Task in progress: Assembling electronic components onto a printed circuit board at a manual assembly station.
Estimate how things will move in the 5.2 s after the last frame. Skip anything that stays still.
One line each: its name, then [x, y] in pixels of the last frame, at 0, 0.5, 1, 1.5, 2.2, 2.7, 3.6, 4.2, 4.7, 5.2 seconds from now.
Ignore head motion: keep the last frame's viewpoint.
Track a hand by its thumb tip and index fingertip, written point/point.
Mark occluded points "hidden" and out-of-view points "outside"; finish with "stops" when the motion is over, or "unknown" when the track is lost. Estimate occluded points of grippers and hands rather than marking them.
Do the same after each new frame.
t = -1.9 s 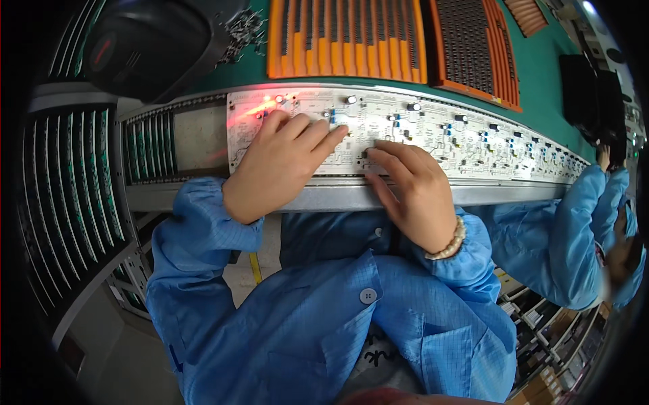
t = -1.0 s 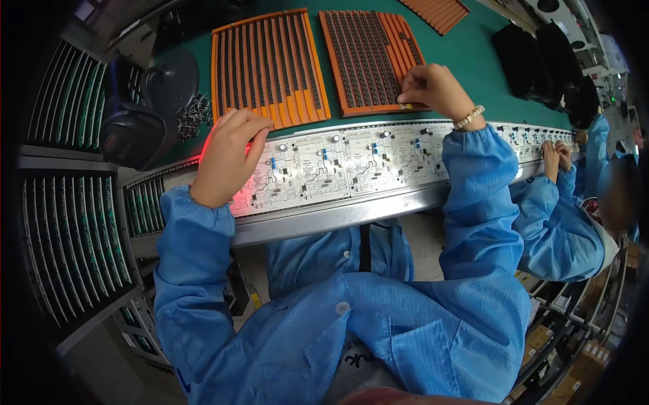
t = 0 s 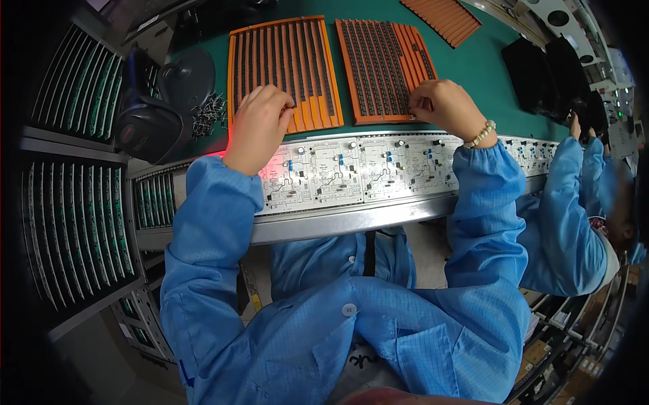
small black electronic component: hidden [356, 174] [351, 174] [320, 196] [297, 204] [287, 201] hidden hidden hidden hidden
left hand: [289, 109]/[287, 105] [296, 110]/[293, 106] [278, 127]/[277, 121] [234, 205]/[230, 199] [237, 205]/[234, 201] [240, 206]/[237, 202] [242, 218]/[244, 200] [247, 222]/[247, 208] [252, 222]/[250, 214] [255, 223]/[252, 214]
right hand: [418, 111]/[417, 104] [370, 176]/[367, 167] [362, 178]/[357, 169] [331, 199]/[326, 189] [310, 205]/[302, 196] [298, 203]/[292, 194] [280, 190]/[277, 178] [284, 186]/[284, 175] [287, 185]/[286, 173] [287, 192]/[288, 183]

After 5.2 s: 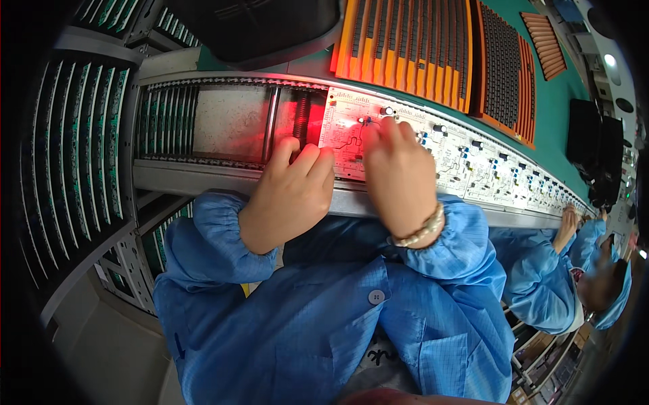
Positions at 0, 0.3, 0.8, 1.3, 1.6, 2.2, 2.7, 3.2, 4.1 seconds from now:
small component with wire leads: hidden hidden [520, 110] [514, 103] [546, 122] [524, 174] [514, 172] [513, 171] hidden
left hand: [320, 182]/[318, 169] [317, 174]/[322, 158] [369, 150]/[388, 139] [527, 114]/[528, 111] [543, 126]/[541, 118] [515, 108]/[517, 106] [510, 109]/[513, 110] [509, 103]/[511, 104] [542, 157]/[538, 151]
right hand: [371, 155]/[376, 145] [383, 176]/[387, 149] [524, 113]/[526, 112] [514, 102]/[519, 105] [548, 123]/[546, 126] [531, 176]/[530, 173] [516, 174]/[528, 169] [516, 172]/[527, 170] [541, 160]/[543, 155]

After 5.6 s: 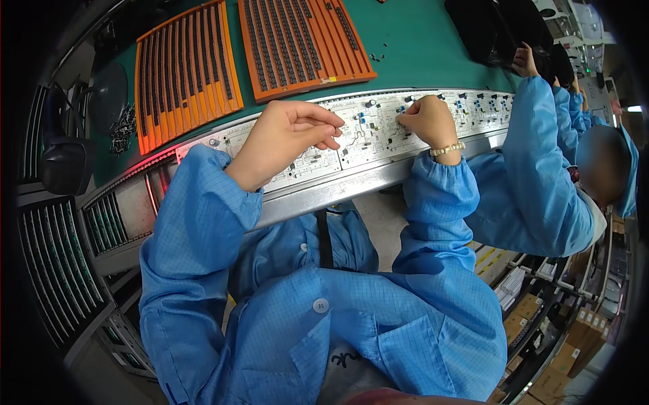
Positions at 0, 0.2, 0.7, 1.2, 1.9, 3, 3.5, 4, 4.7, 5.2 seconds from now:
small component with wire leads: [338, 131] [345, 131] [410, 100] [377, 124] [363, 123] hidden hidden hidden hidden hidden
small component with wire leads: hidden hidden hidden hidden hidden [219, 92] [221, 151] [225, 166] [217, 178] [214, 178]
left hand: [332, 130]/[340, 123] [342, 131]/[347, 124] [397, 84]/[394, 86] [367, 47]/[375, 50] [367, 55]/[378, 56] [205, 90]/[219, 75] [212, 152]/[223, 136] [217, 170]/[225, 157] [208, 180]/[217, 170] [206, 182]/[215, 169]
right hand: [400, 118]/[410, 119] [401, 116]/[413, 116] [411, 107]/[413, 99] [385, 123]/[387, 120] [366, 125]/[374, 128] [381, 59]/[384, 57] [353, 102]/[351, 97] [332, 130]/[336, 120] [337, 130]/[343, 121] [338, 131]/[345, 126]

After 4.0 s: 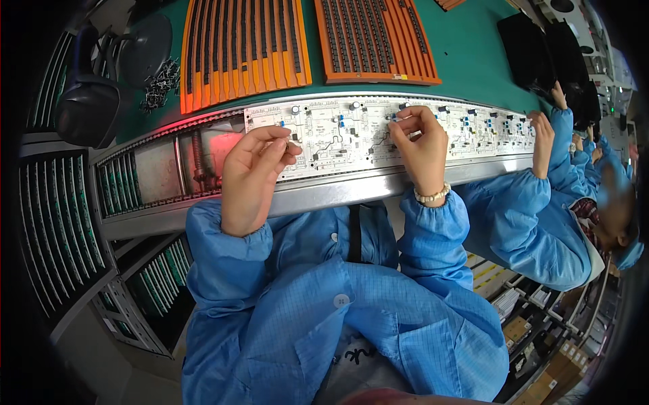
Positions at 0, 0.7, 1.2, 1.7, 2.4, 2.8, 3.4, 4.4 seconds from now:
small component with wire leads: [287, 141] [277, 151] [273, 151] [275, 150] [305, 156] [306, 161] [359, 132] [362, 129]
left hand: [278, 143]/[288, 131] [266, 153]/[278, 143] [263, 155]/[275, 142] [265, 154]/[276, 141] [297, 158]/[299, 146] [291, 157]/[293, 145] [254, 153]/[259, 141] [271, 148]/[278, 139]
right hand: [393, 125]/[399, 116] [398, 126]/[406, 119] [399, 127]/[407, 125] [400, 128]/[409, 124] [316, 168]/[316, 152] [321, 165]/[320, 156] [365, 135]/[363, 125] [381, 139]/[366, 131]

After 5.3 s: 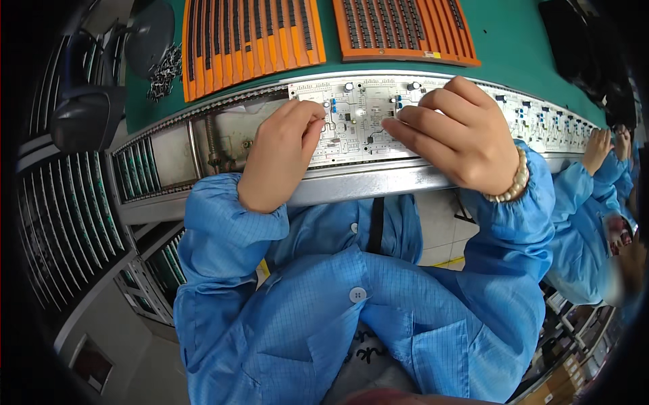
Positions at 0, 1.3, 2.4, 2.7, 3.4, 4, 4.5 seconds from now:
white circuit board panel: hidden hidden [228, 241] [205, 287] [159, 175] [134, 149] [146, 141]
left hand: [320, 125]/[319, 116] [219, 216]/[221, 213] [244, 250]/[242, 247] [225, 274]/[224, 279] [156, 238]/[157, 218] [120, 201]/[123, 187] [127, 192]/[129, 178]
right hand: [420, 143]/[396, 120] [346, 212]/[340, 208] [267, 259]/[263, 257] [231, 246]/[218, 236] [198, 144]/[193, 144] [168, 124]/[163, 122] [189, 118]/[184, 116]

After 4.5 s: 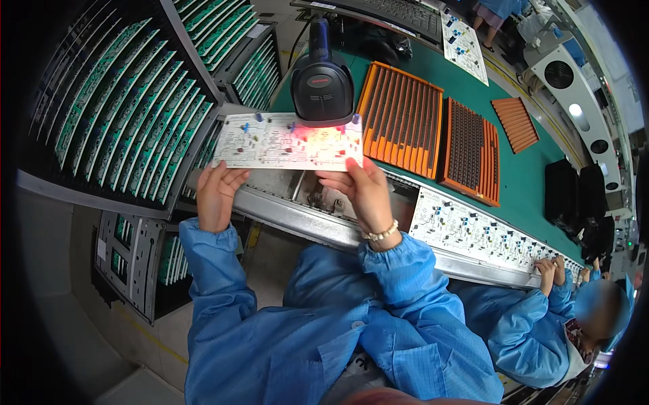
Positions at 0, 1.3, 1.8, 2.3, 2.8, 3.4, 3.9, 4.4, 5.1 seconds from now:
white circuit board panel: [289, 142] [311, 134] [352, 139] [365, 137] [376, 140] [282, 173] [271, 169] [255, 163] [251, 162]
left hand: [221, 162]/[230, 153] [243, 157]/[252, 145] [283, 151]/[293, 138] [295, 151]/[305, 139] [294, 150]/[309, 143] [219, 165]/[213, 159] [211, 158]/[205, 154] [203, 152]/[200, 151] [199, 149]/[195, 151]
right hand: [351, 158]/[337, 152] [379, 147]/[365, 139] [421, 162]/[415, 146] [432, 162]/[426, 148] [442, 167]/[437, 152] [328, 217]/[344, 207] [310, 211]/[328, 207] [291, 202]/[309, 198] [281, 201]/[299, 194]

